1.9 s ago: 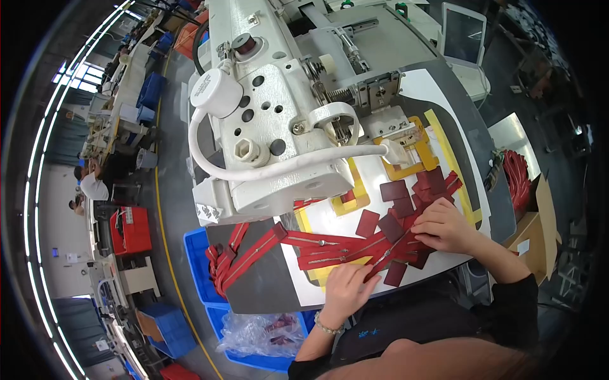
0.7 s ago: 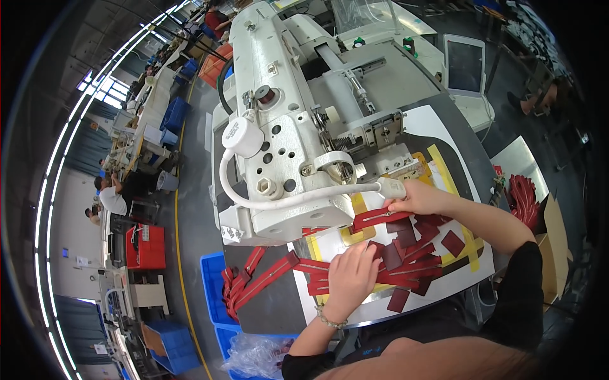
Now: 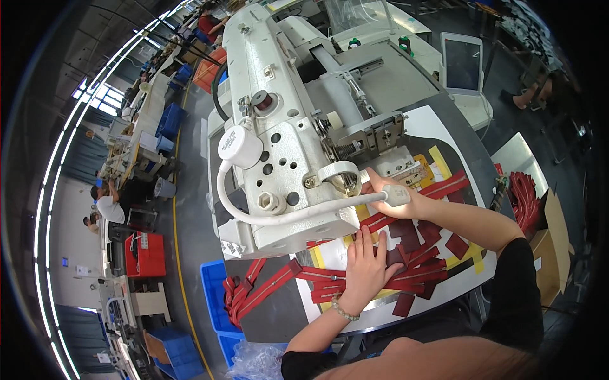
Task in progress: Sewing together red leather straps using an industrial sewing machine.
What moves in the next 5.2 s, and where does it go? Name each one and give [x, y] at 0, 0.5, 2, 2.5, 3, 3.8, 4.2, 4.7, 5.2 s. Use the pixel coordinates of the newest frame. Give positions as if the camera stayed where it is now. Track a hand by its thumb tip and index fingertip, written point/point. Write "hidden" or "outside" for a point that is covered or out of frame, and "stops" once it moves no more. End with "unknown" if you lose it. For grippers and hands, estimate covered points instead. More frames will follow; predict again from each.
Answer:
red zipper strip with leather end tab: [421, 197] [418, 195] [429, 195] [434, 192] [429, 197] [430, 196] [434, 190] [441, 188] [450, 186]
left hand: [399, 263]/[382, 232] [391, 269]/[389, 253] [393, 278]/[386, 255] [392, 277]/[386, 253] [393, 283]/[389, 260] [390, 277]/[387, 257] [391, 275]/[385, 253] [394, 274]/[388, 248] [392, 284]/[389, 257]
right hand: [367, 203]/[362, 183] [393, 242]/[381, 235] [405, 230]/[392, 223] [402, 230]/[389, 225] [396, 238]/[386, 227] [369, 233]/[370, 230] [400, 230]/[389, 222] stops

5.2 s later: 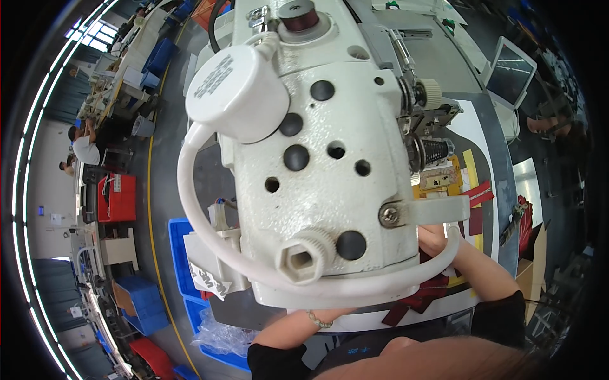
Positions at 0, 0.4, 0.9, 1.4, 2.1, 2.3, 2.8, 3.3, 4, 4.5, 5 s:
red zipper strip with leather end tab: [472, 198] [447, 207] [442, 209] [451, 204] [457, 200] [451, 204] [461, 201] [457, 201] [443, 204] [440, 205] [438, 205]
left hand: [382, 282]/[387, 255] [380, 284]/[383, 256] [375, 286]/[379, 259] [382, 281]/[385, 254] [381, 286]/[387, 260] [380, 285]/[386, 258] [382, 273]/[387, 249] [357, 247]/[359, 234] [359, 248]/[361, 237] [362, 246]/[367, 231] [357, 249]/[359, 225]
right hand: [409, 232]/[399, 223] [411, 237]/[400, 222] [412, 238]/[402, 219] [410, 238]/[401, 223] [411, 234]/[402, 222] [411, 236]/[401, 223] [396, 249]/[382, 237] [399, 246]/[388, 237] [396, 245]/[388, 235] stops

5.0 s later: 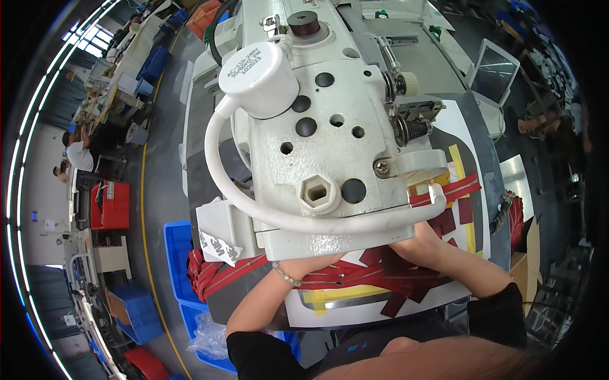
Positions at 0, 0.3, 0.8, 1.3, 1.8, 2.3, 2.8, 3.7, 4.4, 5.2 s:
left hand: [351, 244]/[352, 221] [350, 244]/[354, 222] [340, 244]/[348, 224] [340, 242]/[345, 219] [344, 247]/[343, 223] [346, 240]/[348, 221] [341, 237]/[339, 221] [349, 243]/[351, 223] [342, 246]/[345, 230] [341, 239]/[345, 224]

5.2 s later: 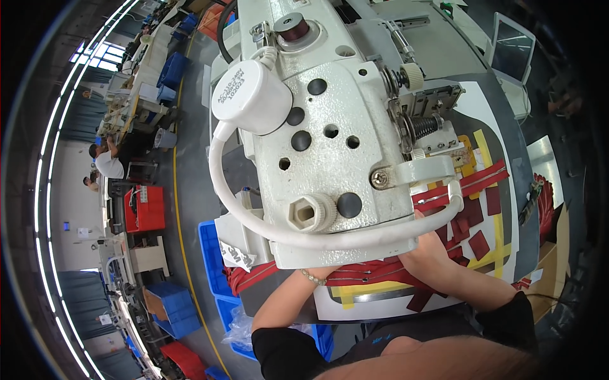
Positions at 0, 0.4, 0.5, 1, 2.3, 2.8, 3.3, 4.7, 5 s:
red zipper strip with leather end tab: [447, 193] [453, 188] [454, 188] [447, 191] [456, 187] [454, 186] [453, 183] [450, 177] [451, 176]
left hand: [368, 234]/[372, 218] [376, 237]/[377, 222] [372, 237]/[369, 225] [347, 240]/[346, 225] [376, 234]/[378, 213] [373, 233]/[376, 210] [372, 231]/[376, 209] [350, 219]/[350, 203] [353, 220]/[352, 204]
right hand: [400, 243]/[393, 222] [397, 236]/[391, 212] [396, 236]/[390, 210] [396, 233]/[390, 207] [397, 235]/[390, 208] [396, 235]/[389, 209] [394, 233]/[389, 209] [405, 232]/[396, 213] [404, 231]/[396, 213]

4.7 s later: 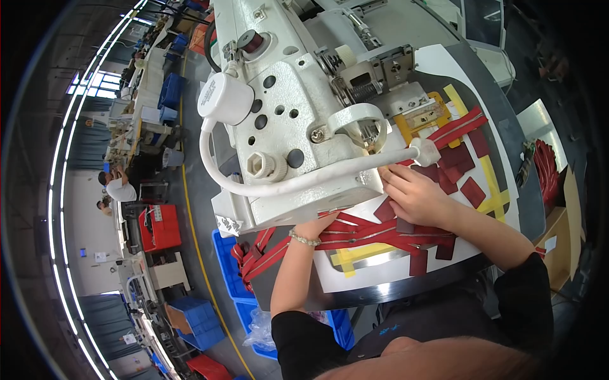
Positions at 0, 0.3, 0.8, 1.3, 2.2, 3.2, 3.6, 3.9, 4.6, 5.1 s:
red zipper strip with leather end tab: [436, 142] [436, 141] [433, 149] [432, 149] [436, 148] [431, 159] [440, 163] [452, 186] [415, 213] [415, 230]
left hand: [348, 199]/[346, 184] [350, 200]/[347, 185] [366, 208]/[350, 197] [376, 203]/[347, 181] [376, 202]/[356, 198] [358, 195]/[356, 196] [362, 195]/[354, 193] [367, 198]/[358, 196] [373, 207]/[370, 194] [358, 215]/[364, 223]
right hand: [397, 200]/[384, 182] [397, 199]/[385, 181] [400, 203]/[386, 187] [397, 199]/[387, 187] [391, 159]/[395, 137] [391, 171]/[397, 169] [376, 178]/[384, 173] [403, 204]/[416, 200] [392, 261]/[396, 255] [380, 239]/[395, 236]

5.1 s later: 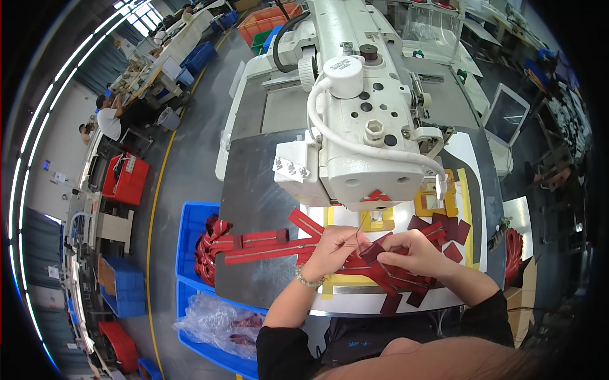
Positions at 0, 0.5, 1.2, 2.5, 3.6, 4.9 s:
red zipper strip with leather end tab: [407, 261] [397, 267] [397, 270] [395, 269] stops
left hand: [363, 236]/[363, 245] [360, 239]/[361, 255] [358, 240]/[366, 254] [366, 257]/[343, 256] [363, 249]/[355, 255] [362, 242]/[361, 251]
right hand: [378, 261]/[389, 263] [380, 245]/[379, 257] [377, 244]/[368, 255] [380, 248]/[381, 252] [378, 250]/[382, 255] [378, 246]/[376, 252]

